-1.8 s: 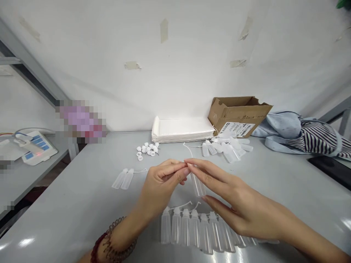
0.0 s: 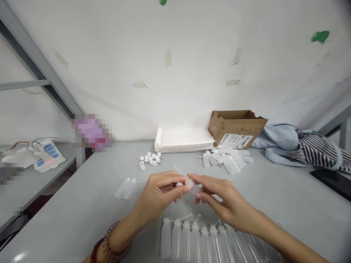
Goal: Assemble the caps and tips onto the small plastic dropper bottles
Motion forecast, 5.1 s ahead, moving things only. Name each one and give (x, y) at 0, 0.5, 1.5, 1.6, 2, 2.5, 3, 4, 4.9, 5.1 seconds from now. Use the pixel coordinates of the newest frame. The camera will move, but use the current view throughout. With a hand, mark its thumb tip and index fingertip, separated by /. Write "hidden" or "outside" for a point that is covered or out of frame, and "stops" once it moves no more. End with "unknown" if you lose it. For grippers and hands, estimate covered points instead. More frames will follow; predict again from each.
translucent dropper bottle: (195, 189) (192, 186) (193, 197) (193, 197) (191, 196) (193, 205) (192, 202) (196, 198) (204, 190) (202, 194)
white needle tip cap: (188, 184) (178, 175) (188, 178) (188, 178) (187, 180) (188, 186) (188, 190) (188, 193) (189, 187) (190, 191)
left hand: (190, 187)/(193, 185) (181, 173)/(186, 168) (187, 178)/(184, 172) (188, 180)/(188, 176) (190, 181)/(186, 177) (188, 186)/(195, 185) (192, 187)/(187, 191) (190, 182)/(179, 203) (191, 187)/(189, 195) (192, 187)/(188, 202)
right hand: (201, 196)/(186, 176) (200, 193)/(187, 180) (193, 191)/(196, 182) (191, 193)/(196, 184) (192, 200)/(196, 193) (194, 204)/(207, 198) (195, 208)/(205, 211) (200, 206)/(205, 214) (202, 195)/(196, 185) (203, 200)/(195, 190)

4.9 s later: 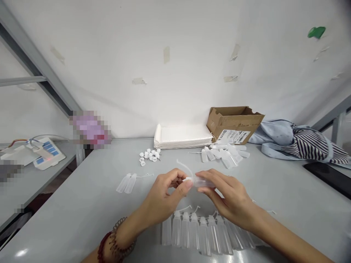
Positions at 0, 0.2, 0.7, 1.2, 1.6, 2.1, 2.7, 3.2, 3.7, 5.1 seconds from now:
translucent dropper bottle: (203, 183) (201, 187) (203, 184) (223, 146) hidden hidden hidden hidden hidden hidden
translucent dropper bottle: (130, 184) (130, 184) (130, 184) (130, 184) (130, 184) (130, 184) (133, 181) (135, 179) (198, 189) (208, 177)
white needle tip cap: hidden hidden hidden hidden (144, 163) (143, 156) (133, 149) (135, 147) (187, 171) (195, 168)
left hand: (191, 181)/(189, 188) (191, 180)/(188, 195) (193, 187)/(193, 192) (142, 160)/(144, 159) (143, 164)/(145, 162) (143, 157)/(144, 158) (133, 148)/(134, 149) (136, 146)/(137, 147) (189, 172)/(188, 172) (197, 168)/(190, 160)
right hand: (201, 188)/(195, 178) (202, 192)/(195, 183) (200, 178)/(199, 191) (226, 149)/(221, 144) (225, 152)/(220, 146) (222, 151)/(217, 148) (114, 199)/(134, 173) (129, 191)/(140, 172) (200, 199)/(189, 169) (209, 184)/(202, 183)

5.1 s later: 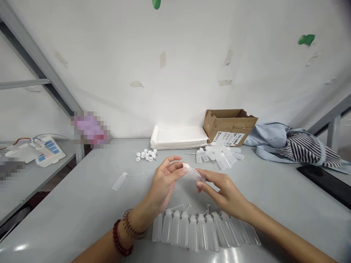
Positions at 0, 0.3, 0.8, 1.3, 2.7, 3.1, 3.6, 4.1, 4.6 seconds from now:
translucent dropper bottle: (196, 175) (201, 184) (202, 187) (200, 185) (199, 183) (199, 184) (198, 178) (199, 179) (197, 182)
white needle tip cap: (186, 167) (190, 169) (191, 174) (189, 175) (189, 173) (187, 174) (189, 172) (188, 176) (186, 179)
left hand: (187, 167)/(182, 160) (191, 171)/(191, 164) (190, 178)/(194, 171) (190, 178)/(193, 171) (190, 174)/(195, 173) (192, 177)/(193, 179) (186, 166)/(181, 180) (189, 176)/(190, 183) (192, 179)/(183, 193)
right hand: (199, 183)/(192, 182) (205, 182)/(194, 193) (205, 183)/(195, 196) (203, 180)/(193, 192) (203, 178)/(192, 187) (202, 180)/(194, 192) (199, 181)/(192, 183) (201, 176)/(202, 193) (201, 185)/(190, 183)

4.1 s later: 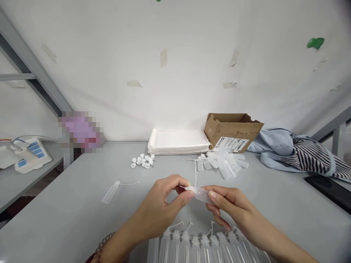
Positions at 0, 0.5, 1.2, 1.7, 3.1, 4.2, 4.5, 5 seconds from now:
translucent dropper bottle: (111, 193) (111, 193) (111, 193) (111, 193) (111, 193) (180, 190) (195, 193) (202, 194)
white needle tip cap: (190, 190) (188, 193) (189, 198) (194, 196) hidden hidden hidden hidden
left hand: (192, 190)/(193, 198) (195, 195)/(185, 212) (191, 192)/(186, 218) (195, 199)/(196, 207) (121, 177)/(117, 168) (183, 196)/(181, 185) (200, 199)/(197, 188) (201, 199)/(198, 193)
right hand: (206, 191)/(207, 212) (206, 202)/(193, 199) (210, 205)/(198, 198) (208, 186)/(214, 206) (229, 160)/(227, 150) (210, 194)/(201, 184) (203, 207)/(195, 185) (206, 204)/(199, 182)

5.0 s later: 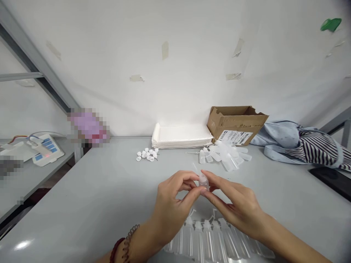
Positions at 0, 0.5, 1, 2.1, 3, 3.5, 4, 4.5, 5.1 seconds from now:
translucent dropper bottle: (203, 182) (211, 176) (210, 175) (203, 187) (206, 190) (210, 197) (204, 194) (214, 201) (235, 148)
white needle tip cap: hidden (147, 155) (137, 163) (195, 183) (198, 187) (199, 193) (201, 196) (202, 199) hidden
left hand: (203, 188)/(200, 182) (150, 157)/(151, 153) (139, 164)/(138, 165) (198, 184)/(197, 183) (198, 184)/(197, 203) (203, 193)/(203, 206) (200, 184)/(193, 209) (207, 204)/(202, 217) (171, 165)/(171, 160)
right hand: (207, 192)/(201, 172) (212, 178)/(207, 165) (211, 175)/(205, 166) (206, 194)/(196, 183) (210, 190)/(214, 196) (209, 189)/(217, 198) (214, 200)/(207, 206) (210, 194)/(220, 198) (233, 150)/(230, 146)

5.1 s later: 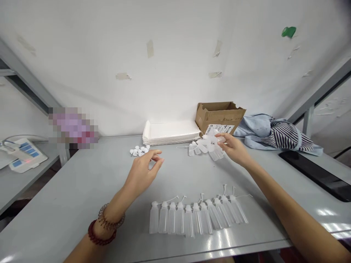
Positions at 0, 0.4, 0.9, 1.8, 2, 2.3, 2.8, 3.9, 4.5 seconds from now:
translucent dropper bottle: (240, 210) (240, 210) (240, 210) (241, 208) (240, 210) (249, 195) (170, 170) (175, 167) (182, 171)
white needle tip cap: hidden hidden (146, 156) (153, 163) (153, 163) (153, 162) (167, 156) (173, 166) (177, 170)
left hand: (162, 159)/(162, 154) (142, 151)/(145, 151) (147, 157)/(147, 156) (154, 164)/(155, 164) (154, 164)/(155, 165) (156, 163)/(157, 164) (170, 159)/(170, 155) (174, 164)/(174, 165) (179, 171)/(178, 170)
right hand: (217, 142)/(215, 139) (222, 139)/(217, 136) (220, 151)/(220, 154) (238, 224)/(227, 194) (239, 225)/(228, 196) (242, 207)/(234, 179) (175, 185)/(168, 158) (187, 173)/(175, 162) (185, 172)/(180, 179)

